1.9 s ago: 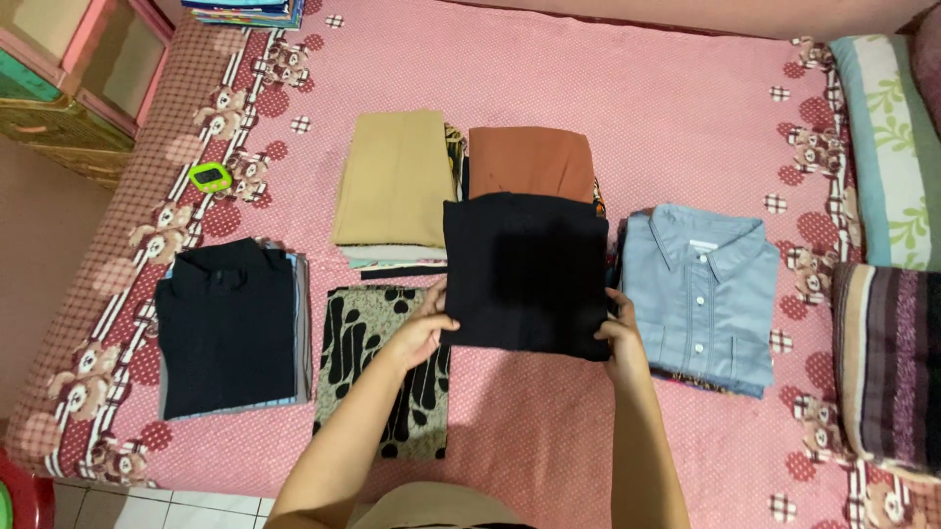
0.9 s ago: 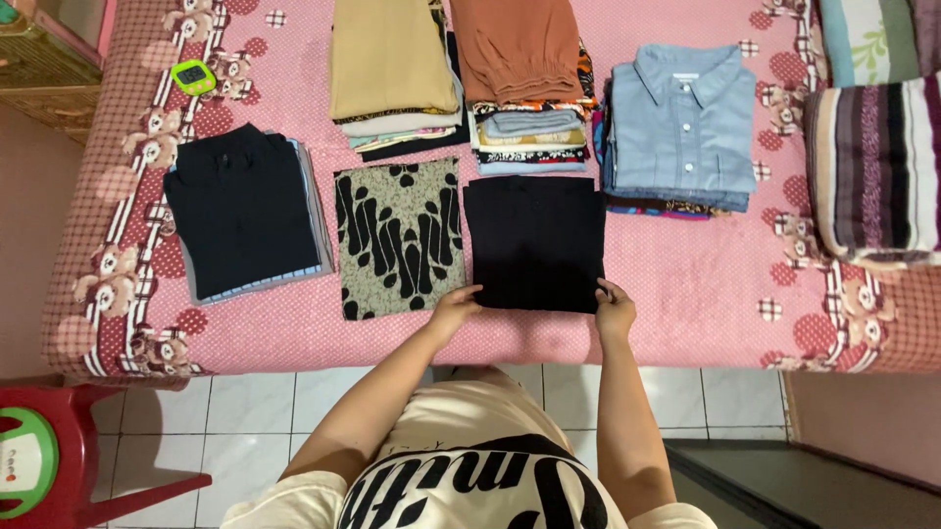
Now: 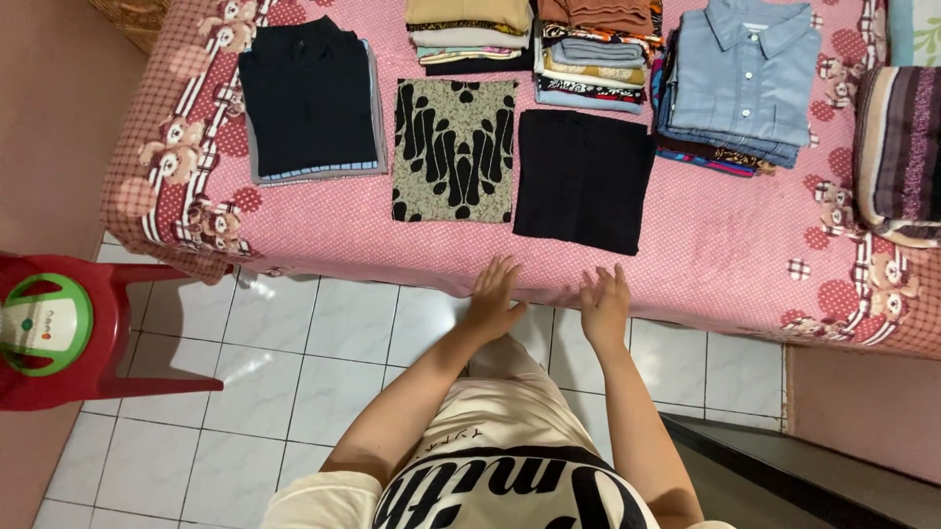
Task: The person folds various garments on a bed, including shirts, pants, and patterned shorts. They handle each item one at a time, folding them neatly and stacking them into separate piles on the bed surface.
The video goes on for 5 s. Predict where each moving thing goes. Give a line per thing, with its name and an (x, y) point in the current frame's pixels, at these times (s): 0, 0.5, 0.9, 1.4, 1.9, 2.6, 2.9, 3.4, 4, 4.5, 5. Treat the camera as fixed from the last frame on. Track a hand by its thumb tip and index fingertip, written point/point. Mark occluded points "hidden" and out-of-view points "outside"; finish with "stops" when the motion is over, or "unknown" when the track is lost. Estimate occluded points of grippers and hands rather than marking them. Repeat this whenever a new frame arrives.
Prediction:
folded black garment: (582, 179) (582, 179) (582, 179) (582, 179) (582, 179) (573, 207) (582, 207) (501, 188) (283, 173) (269, 98) (290, 115)
left hand: (522, 307)/(520, 268) (531, 295)/(527, 255) (539, 275)/(534, 240) (556, 229)/(552, 194) (563, 189)/(548, 162) (515, 209)/(490, 191) (531, 210)/(517, 198) (446, 194)/(435, 171) (242, 191)/(233, 162) (220, 117)/(217, 116) (250, 161)/(239, 149)
right hand: (582, 290)/(597, 271) (593, 273)/(611, 255) (607, 251)/(623, 236) (612, 220)/(630, 196) (604, 213)/(615, 181) (607, 231)/(630, 210) (610, 225)/(620, 217) (555, 198)/(560, 174) (352, 163)/(366, 146) (341, 119)/(368, 107) (377, 175)/(387, 168)

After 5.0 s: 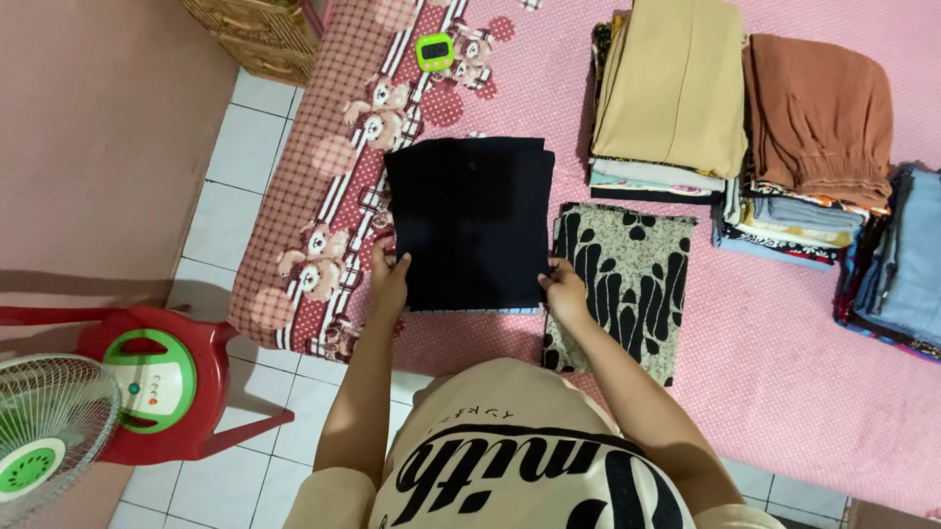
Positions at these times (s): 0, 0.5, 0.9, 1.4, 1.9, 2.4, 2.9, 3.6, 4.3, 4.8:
folded tan pants: (672, 85) (672, 85) (672, 85) (657, 82) (649, 127) (649, 238) (734, 342) (757, 325) (741, 336) (794, 334)
left hand: (408, 256)/(393, 239) (446, 266)/(431, 239) (553, 197)/(553, 172) (567, 136)/(559, 137) (559, 181)/(560, 155) (596, 290)/(582, 226) (651, 377)/(657, 301) (701, 362)/(693, 304) (695, 349)/(680, 320) (766, 225)/(741, 197)
right hand: (537, 276)/(544, 264) (566, 277)/(567, 269) (661, 201)/(659, 194) (704, 159)/(703, 173) (710, 200)/(707, 182) (671, 280)/(666, 261) (752, 382)/(744, 363) (758, 386)/(773, 361) (749, 369)/(764, 359) (862, 234)/(849, 227)

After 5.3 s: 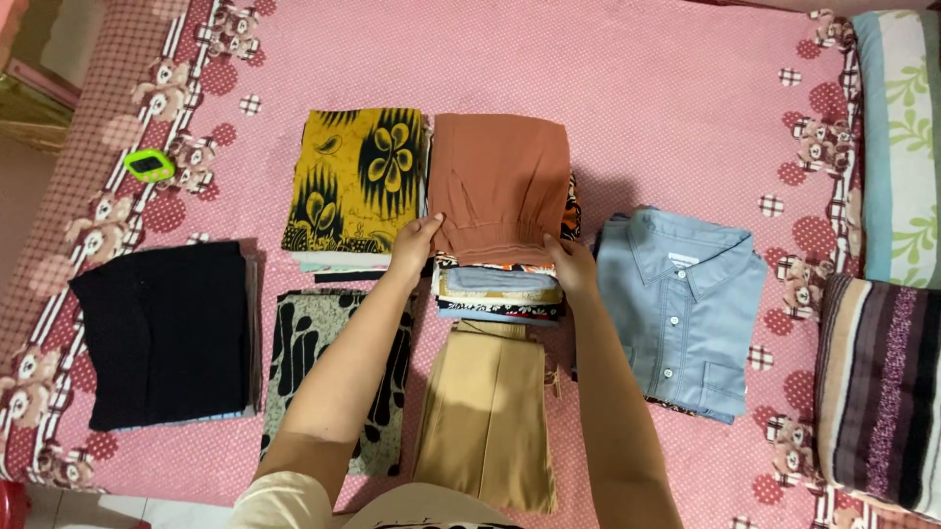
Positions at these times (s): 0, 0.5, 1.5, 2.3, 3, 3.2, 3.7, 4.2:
folded rust-brown pants: (498, 187) (488, 281) (473, 408) (480, 430) stops
orange and black patterned shorts: (570, 210) (570, 210) (570, 210) (570, 210) (570, 210) (570, 210) (500, 199) (494, 252)
left hand: (439, 217)/(431, 222) (436, 322)/(422, 284) (420, 460)/(409, 419) (441, 454)/(434, 410) (436, 328)/(421, 304) (438, 260)/(412, 247) (452, 233)/(436, 231) (435, 276)/(432, 274)
right hand: (542, 239)/(559, 242) (541, 341)/(553, 315) (512, 493)/(544, 451) (468, 453)/(486, 426) (550, 316)/(558, 306) (563, 272)/(579, 268) (556, 244)/(569, 249) (558, 306)/(563, 296)

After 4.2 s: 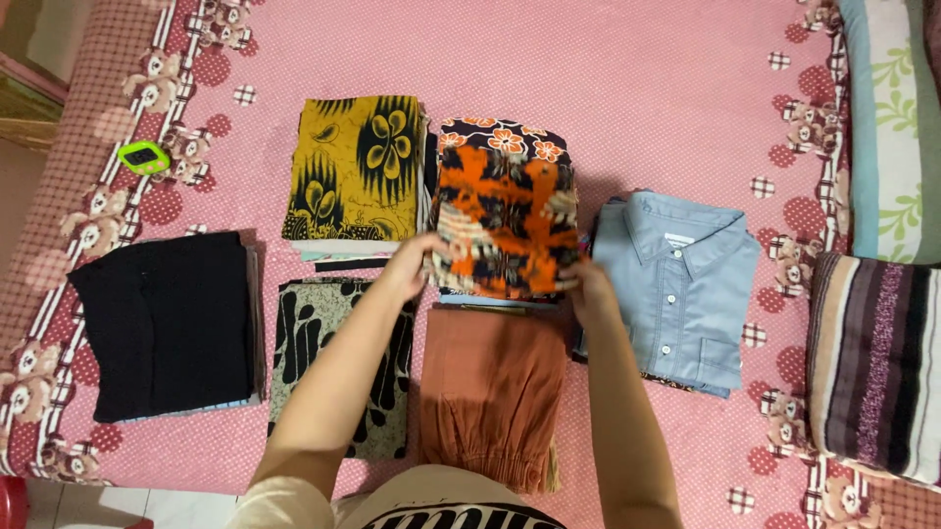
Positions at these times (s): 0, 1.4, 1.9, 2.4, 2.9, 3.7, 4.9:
orange and black patterned shorts: (506, 220) (360, 350) (363, 347) (362, 348) (364, 351) (332, 369) (332, 369)
navy shorts with orange flowers: (503, 138) (503, 138) (503, 138) (503, 138) (503, 138) (503, 138) (510, 178)
left hand: (449, 242)/(445, 241) (303, 399)/(298, 386) (302, 405)/(290, 394) (297, 418)/(296, 418) (303, 429)/(301, 417) (303, 418)/(295, 399) (448, 216)/(449, 227)
right hand: (566, 275)/(570, 266) (378, 443)/(393, 396) (397, 427)/(399, 396) (408, 425)/(410, 393) (393, 456)/(411, 423) (420, 422)/(426, 411) (563, 237)/(568, 248)

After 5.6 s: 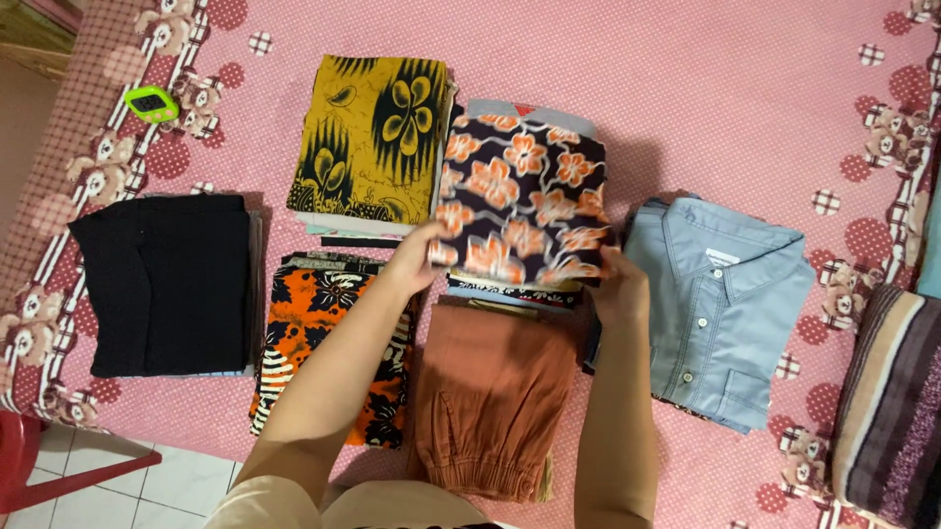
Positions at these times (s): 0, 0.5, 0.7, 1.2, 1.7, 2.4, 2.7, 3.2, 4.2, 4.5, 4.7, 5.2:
navy shorts with orange flowers: (522, 201) (448, 330) (378, 414) (288, 390) (279, 399) (221, 520) (228, 478) (262, 432) (324, 367) (301, 338) (267, 339) (333, 358)
left hand: (452, 234)/(451, 220) (394, 336)/(413, 298) (337, 386)/(364, 339) (257, 400)/(268, 368) (264, 388)/(262, 364) (268, 462)/(251, 417) (278, 460)/(284, 412) (147, 384)/(219, 376) (301, 338)/(293, 304) (271, 310)/(266, 267) (225, 338)/(218, 280) (296, 385)/(286, 367)
right hand: (600, 255)/(608, 251) (547, 352)/(547, 336) (507, 399)/(504, 383) (414, 395)/(422, 386) (377, 414)/(382, 411) (295, 430)/(279, 410) (282, 437)/(264, 423) (344, 372)/(369, 351) (398, 395)/(418, 398) (396, 349)/(405, 356) (385, 361)/(391, 382) (413, 406)/(421, 390)

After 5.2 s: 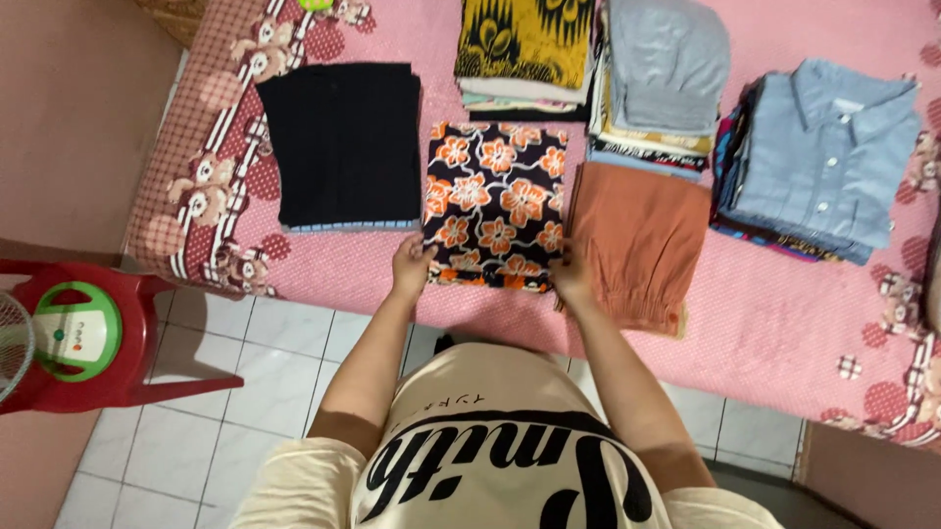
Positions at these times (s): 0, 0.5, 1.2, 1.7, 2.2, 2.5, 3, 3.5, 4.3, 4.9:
navy shorts with orange flowers: (494, 201) (495, 205) (484, 219) stops
light gray pants with red logo: (668, 62) (668, 62) (668, 62) (668, 62) (668, 62) (668, 62) (668, 62) (670, 59) (645, 145) (607, 198)
left hand: (437, 247)/(424, 235) (430, 267)/(420, 249) (462, 312)/(462, 271) (511, 302)/(510, 253) (603, 242)/(599, 195) (651, 174)/(643, 132) (652, 149)/(656, 96) (662, 153)/(642, 97) (611, 186)/(602, 168) (600, 202)/(578, 178)
right hand: (553, 260)/(558, 247) (548, 277)/(546, 266) (535, 315)/(538, 303) (587, 296)/(596, 293) (677, 237)/(681, 228) (706, 175)/(716, 154) (695, 151)/(708, 108) (687, 131)/(700, 103) (625, 180)/(634, 161) (680, 182)/(678, 169)

